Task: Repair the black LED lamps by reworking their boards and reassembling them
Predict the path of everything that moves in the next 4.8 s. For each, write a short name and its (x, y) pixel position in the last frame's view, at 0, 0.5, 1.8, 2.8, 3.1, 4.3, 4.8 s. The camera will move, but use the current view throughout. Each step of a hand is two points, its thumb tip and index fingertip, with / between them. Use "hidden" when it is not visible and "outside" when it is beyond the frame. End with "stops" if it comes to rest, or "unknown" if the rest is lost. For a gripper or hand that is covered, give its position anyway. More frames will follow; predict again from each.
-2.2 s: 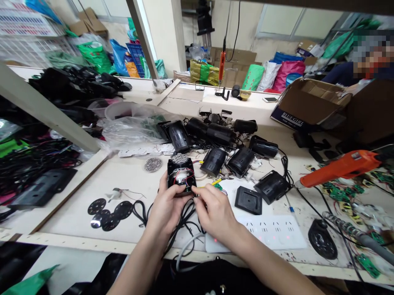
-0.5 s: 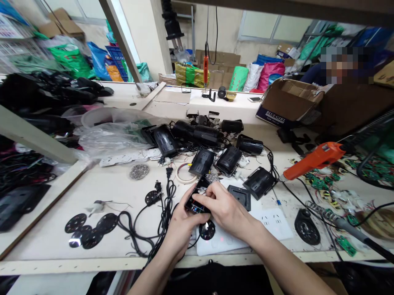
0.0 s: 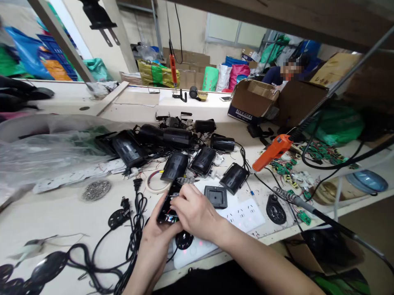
black LED lamp body with power cord: (172, 205) (166, 202) (166, 202) (163, 198) (163, 198) (170, 204) (173, 202)
black lamp housing half shell: (234, 178) (231, 178) (233, 165) (182, 194) (184, 192) (169, 198) (174, 197)
left hand: (185, 221)/(167, 193) (179, 215)/(163, 193) (163, 207)/(161, 194) (146, 205)/(151, 189) (146, 205)/(152, 189) (151, 205)/(157, 188) (157, 203)/(163, 188)
right hand: (172, 206)/(172, 210) (226, 181)/(233, 164) (229, 173)/(238, 156) (181, 219)/(191, 177) (184, 218)/(194, 174) (175, 221)/(177, 181) (176, 222)/(175, 182)

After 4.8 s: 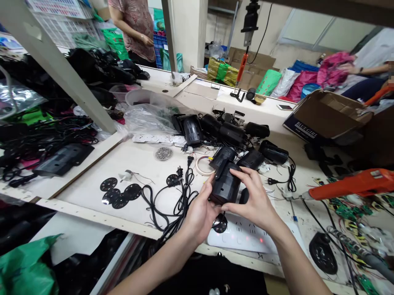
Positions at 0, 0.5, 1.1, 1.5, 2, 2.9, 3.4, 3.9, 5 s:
black LED lamp body with power cord: (223, 187) (221, 189) (221, 186) (216, 184) (216, 186) (210, 191) (218, 180) (239, 180) (234, 152)
black lamp housing half shell: (227, 183) (224, 184) (224, 182) (217, 181) (218, 182) (212, 180) (219, 176) (239, 176) (235, 149)
orange electric screwdriver: (353, 184) (353, 184) (353, 184) (353, 184) (353, 184) (353, 184) (353, 184) (351, 182) (342, 179)
left hand: (211, 181)/(215, 171) (208, 182)/(215, 174) (208, 179)/(216, 177) (213, 186)/(212, 181) (213, 186)/(214, 184) (218, 215)/(211, 190) (216, 170)/(229, 180) (241, 176)/(242, 179) (239, 159)/(234, 154)
right hand: (222, 205)/(230, 171) (222, 215)/(226, 169) (224, 190)/(223, 166) (217, 194)/(223, 161) (221, 170)/(222, 166) (211, 211)/(224, 175) (277, 176)/(281, 171) (321, 177)/(334, 175) (353, 180)/(327, 169)

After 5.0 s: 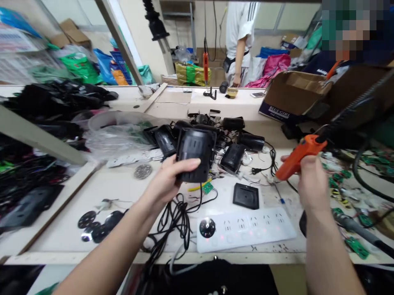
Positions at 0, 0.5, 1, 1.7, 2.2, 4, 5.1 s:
black LED lamp body with power cord: (195, 157) (154, 112) (221, 220) outside (292, 293) (277, 279) hidden
black lamp housing half shell: (195, 153) (150, 101) (222, 215) hidden hidden hidden hidden
orange electric screwdriver: (300, 157) (333, 167) stops
left hand: (199, 163)/(198, 158) (130, 94)/(147, 84) (224, 212)/(222, 196) (294, 284)/outside (288, 264)/(301, 288) (281, 262)/(289, 282) unknown
right hand: (309, 155)/(291, 149) (168, 204)/(162, 194) (328, 229)/(335, 236) (271, 214)/(271, 215) (264, 217)/(265, 213) (265, 219)/(268, 216) (273, 227)/(268, 221)

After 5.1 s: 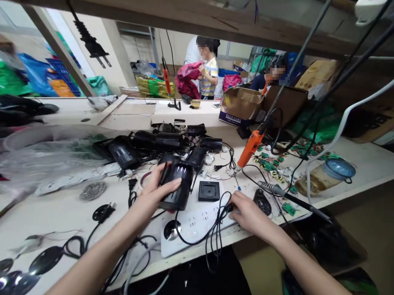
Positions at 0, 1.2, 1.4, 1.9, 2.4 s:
orange electric screwdriver: (251, 147) (237, 164) (235, 158) (236, 156) (222, 167)
right hand: (233, 213)/(229, 209) (211, 163)/(215, 160) (213, 157)/(215, 154) (210, 158)/(214, 156) (211, 169)/(203, 162)

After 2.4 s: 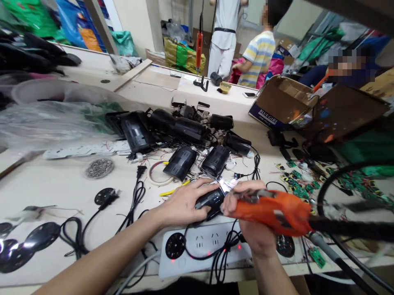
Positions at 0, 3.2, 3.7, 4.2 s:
black LED lamp body with power cord: (211, 202) (205, 209) stops
black lamp housing half shell: (211, 199) (205, 204) stops
orange electric screwdriver: (271, 210) hidden hidden (277, 259)
left hand: (206, 208)/(221, 186) (204, 213)/(209, 192) stops

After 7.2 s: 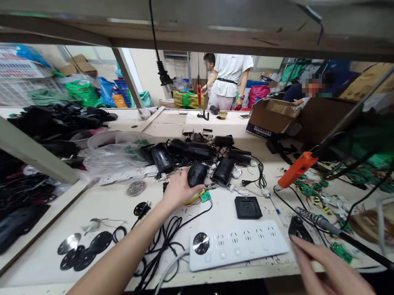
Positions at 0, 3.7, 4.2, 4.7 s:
black lamp housing half shell: (197, 175) (129, 196) stops

